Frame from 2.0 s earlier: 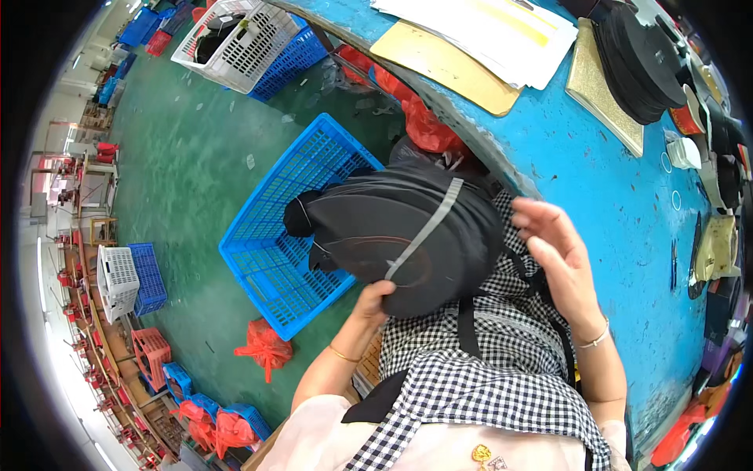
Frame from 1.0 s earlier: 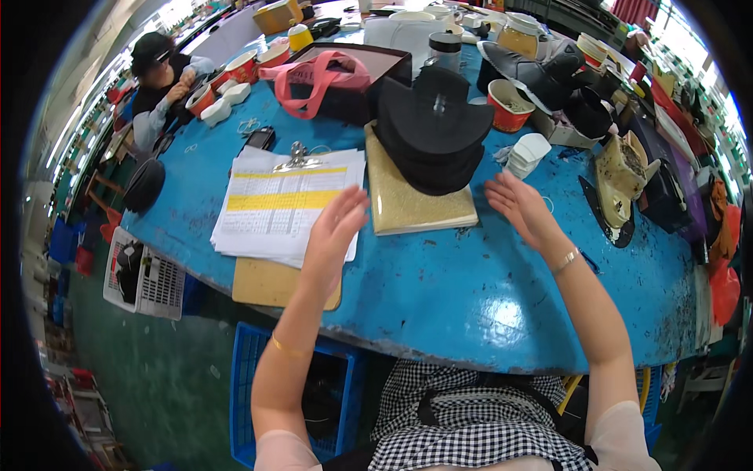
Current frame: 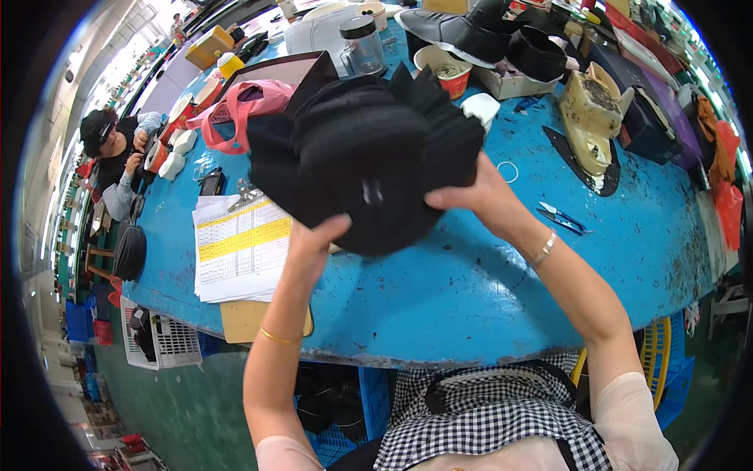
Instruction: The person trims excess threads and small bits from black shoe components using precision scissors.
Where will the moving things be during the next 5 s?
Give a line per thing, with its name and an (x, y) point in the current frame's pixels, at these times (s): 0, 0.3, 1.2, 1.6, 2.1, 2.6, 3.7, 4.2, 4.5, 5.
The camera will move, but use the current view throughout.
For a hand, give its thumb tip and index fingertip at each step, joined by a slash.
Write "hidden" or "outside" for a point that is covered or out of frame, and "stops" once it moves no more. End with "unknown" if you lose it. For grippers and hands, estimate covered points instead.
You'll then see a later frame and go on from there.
stack of black shoe uppers: (367, 159) (445, 269) (556, 315) (554, 297) stops
long black fabric strip: hidden hidden hidden hidden (474, 374) (477, 403) (561, 362) (595, 342) (590, 349) (548, 427)
black shoe upper with dark stitching: (371, 194) (424, 224) (568, 315) (570, 283) stops
left hand: (348, 220)/(330, 178) (390, 307)/(374, 257) (561, 275)/(578, 224) (494, 257)/(498, 194) (412, 408)/(412, 385) (409, 406)/(400, 411) outside outside outside (529, 431)/(518, 425)
right hand: (426, 205)/(444, 123) (497, 315)/(511, 218) (498, 369)/(462, 354) (493, 378)/(486, 362) (491, 386)/(489, 377) (543, 400)/(533, 403) (593, 368)/(578, 369) (606, 347)/(596, 342) (606, 354)/(589, 349) (560, 435)/(553, 427)

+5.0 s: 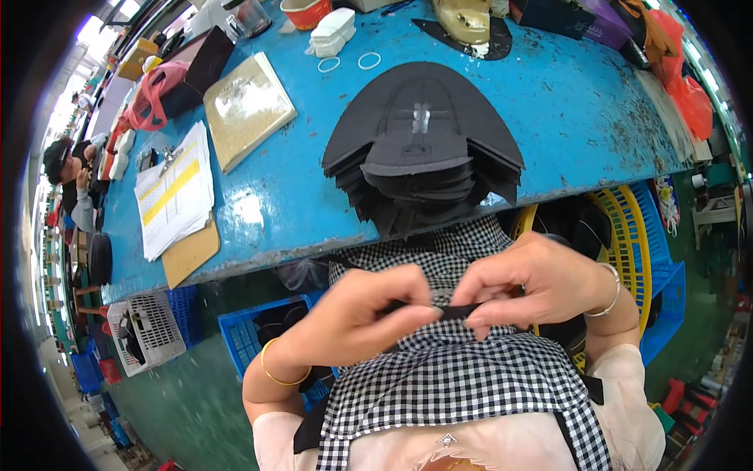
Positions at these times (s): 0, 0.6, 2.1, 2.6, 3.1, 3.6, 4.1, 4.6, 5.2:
long black fabric strip: (453, 312) (434, 299) (311, 184) (321, 180) (323, 196) (409, 135) (401, 128) (309, 136) (321, 148)
blue thread snips: hidden hidden (486, 68) (540, 100) (465, 188) (458, 156) (441, 137) (381, 202) (594, 142)
black shoe upper with dark stitching: (420, 121) (420, 121) (420, 121) (420, 121) (420, 121) (420, 121) (420, 121) (420, 121) (539, 122)
left hand: (426, 319)/(413, 313) (423, 316)/(417, 304) (413, 175)/(417, 168) (421, 175)/(427, 172) (427, 175)/(418, 163) (409, 142)/(403, 133) (399, 139)/(400, 129) (367, 53)/(373, 56) (385, 127)/(382, 121)
right hand: (471, 322)/(462, 313) (460, 300)/(456, 286) (497, 87)/(497, 98) (535, 114)/(529, 112) (480, 187)/(479, 176) (465, 160)/(468, 145) (442, 136)/(462, 128) (410, 211)/(412, 164) (587, 138)/(582, 139)

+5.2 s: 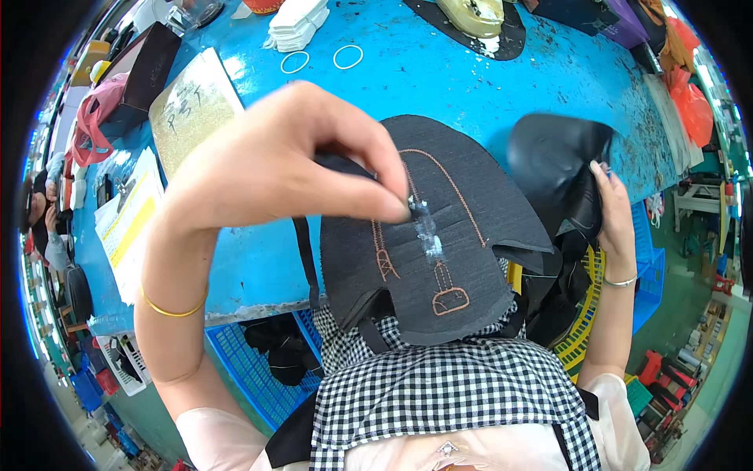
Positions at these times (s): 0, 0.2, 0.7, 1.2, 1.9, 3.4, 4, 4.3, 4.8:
long black fabric strip: (304, 245) (312, 263) (416, 206) (408, 188) (326, 178) (410, 221) (403, 194) (402, 195) (397, 187)
blue thread snips: (604, 170) (623, 166) (473, 252) (462, 215) (357, 271) (521, 234) (468, 245) (473, 213) (456, 202)
left hand: (388, 210)/(382, 196) (418, 248)/(412, 238) (416, 221)/(399, 196) (407, 203)/(397, 189) (379, 125)/(378, 118) (421, 246)/(419, 240) (405, 213)/(397, 194) (396, 206)/(390, 196) (390, 209)/(398, 195)
right hand: (597, 165)/(590, 163) (621, 171)/(614, 170) (485, 254)/(489, 240) (475, 222)/(484, 204) (419, 258)/(410, 226) (520, 243)/(521, 230) (478, 247)/(484, 234) (471, 223)/(485, 202) (454, 216)/(472, 195)

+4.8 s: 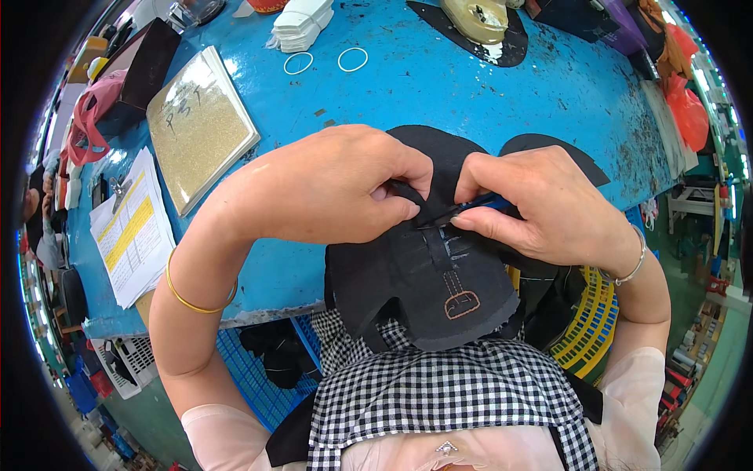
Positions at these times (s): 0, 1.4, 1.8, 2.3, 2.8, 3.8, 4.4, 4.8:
long black fabric strip: (406, 192) (304, 232) (408, 214) (418, 225) (413, 195) (268, 217) (305, 247) (313, 269)
blue thread snips: (465, 208) (606, 146) (627, 185) (468, 267) (464, 238) (364, 278) (604, 183) (617, 172)
black shoe upper with orange stitching: (431, 241) (544, 143) (553, 182) (553, 182) (553, 182) (553, 182) hidden hidden
black shoe upper with orange stitching: hidden (437, 240) (437, 240) (437, 240) (437, 240) (437, 240) (552, 190) (553, 180)
left hand: (399, 214)/(406, 199) (361, 132)/(342, 132) (423, 252)/(419, 241) (426, 251)/(417, 233) (409, 215)/(404, 196) (209, 16)/outside (389, 176)/(376, 166) (424, 250)/(418, 238)
right hand: (463, 222)/(480, 201) (575, 159)/(568, 159) (618, 189)/(610, 185) (487, 270)/(496, 261) (476, 239)/(483, 227) (408, 267)/(408, 239) (603, 182)/(595, 180) (610, 182)/(600, 173)

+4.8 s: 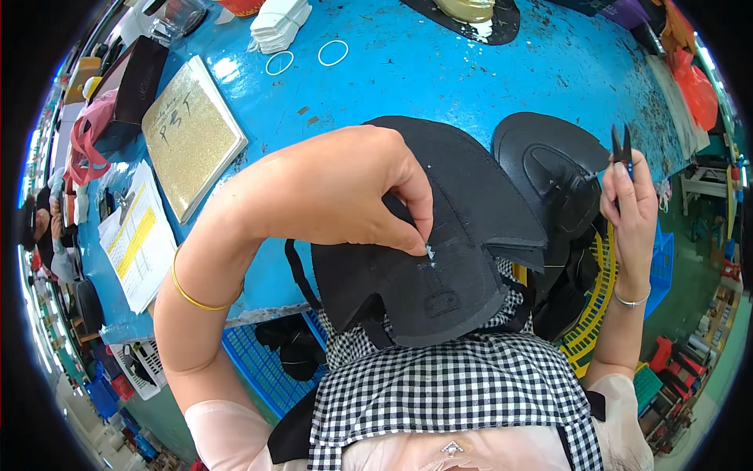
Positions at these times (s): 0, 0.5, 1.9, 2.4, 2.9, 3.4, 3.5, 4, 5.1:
long black fabric strip: (298, 271) (305, 268) (336, 153) hidden hidden hidden hidden (355, 280) (273, 256)
blue thread snips: (624, 153) (461, 270) (578, 115) (527, 119) (516, 106) (459, 222) (393, 259) (360, 253) (543, 188)
black shoe upper with dark stitching: (428, 235) (428, 235) (428, 235) (534, 179) (530, 171) (563, 189) (563, 189) (563, 189) hidden
black shoe upper with dark stitching: hidden hidden (403, 221) (403, 221) (403, 221) (403, 221) (403, 221) (392, 216) (549, 157)
left hand: (410, 247)/(404, 234) (396, 222)/(383, 202) (385, 183)/(377, 163) (529, 342)/(530, 337) (507, 287)/(506, 283) (519, 312)/(520, 307) (513, 335)/(513, 328) (370, 331)/(368, 324) (323, 172)/(310, 163)
right hand: (616, 165)/(606, 155) (478, 263)/(486, 256) (562, 130)/(562, 132) (537, 130)/(536, 117) (533, 119)/(528, 106) (468, 210)/(462, 193) (422, 249)/(431, 231) (390, 257)/(403, 241) (533, 226)/(546, 175)

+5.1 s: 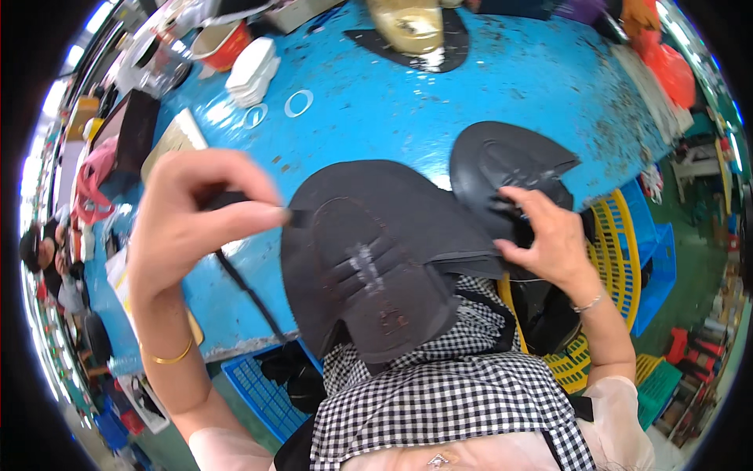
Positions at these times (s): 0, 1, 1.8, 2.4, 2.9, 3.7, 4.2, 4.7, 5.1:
long black fabric strip: (241, 285) (272, 324) (273, 307) (237, 262) (276, 299) (288, 305) (287, 301) (322, 178) (238, 258)
blue thread snips: (508, 203) (428, 289) (378, 232) (328, 304) (605, 152) (440, 264) (407, 221) (342, 307) (338, 315)
black shoe upper with dark stitching: (508, 171) (483, 151) (483, 151) (483, 151) hidden hidden hidden hidden hidden
black shoe upper with brown stitching: (371, 265) (371, 265) (371, 265) (371, 265) (539, 165) (500, 166) stops
left hand: (274, 216)/(266, 210) (371, 262)/(356, 242) (338, 235)/(346, 220) (240, 138)/(258, 127) (365, 259)/(358, 249) (356, 242)/(350, 226) (351, 234)/(350, 223) (341, 192)/(338, 190) (203, 116)/(227, 106)
right hand: (505, 241)/(509, 189) (441, 287)/(438, 278) (385, 241)/(409, 211) (383, 285)/(370, 258) (609, 158)/(598, 151) (444, 273)/(446, 256) (408, 240)/(428, 207) (390, 288)/(374, 256) (384, 286)/(374, 270)

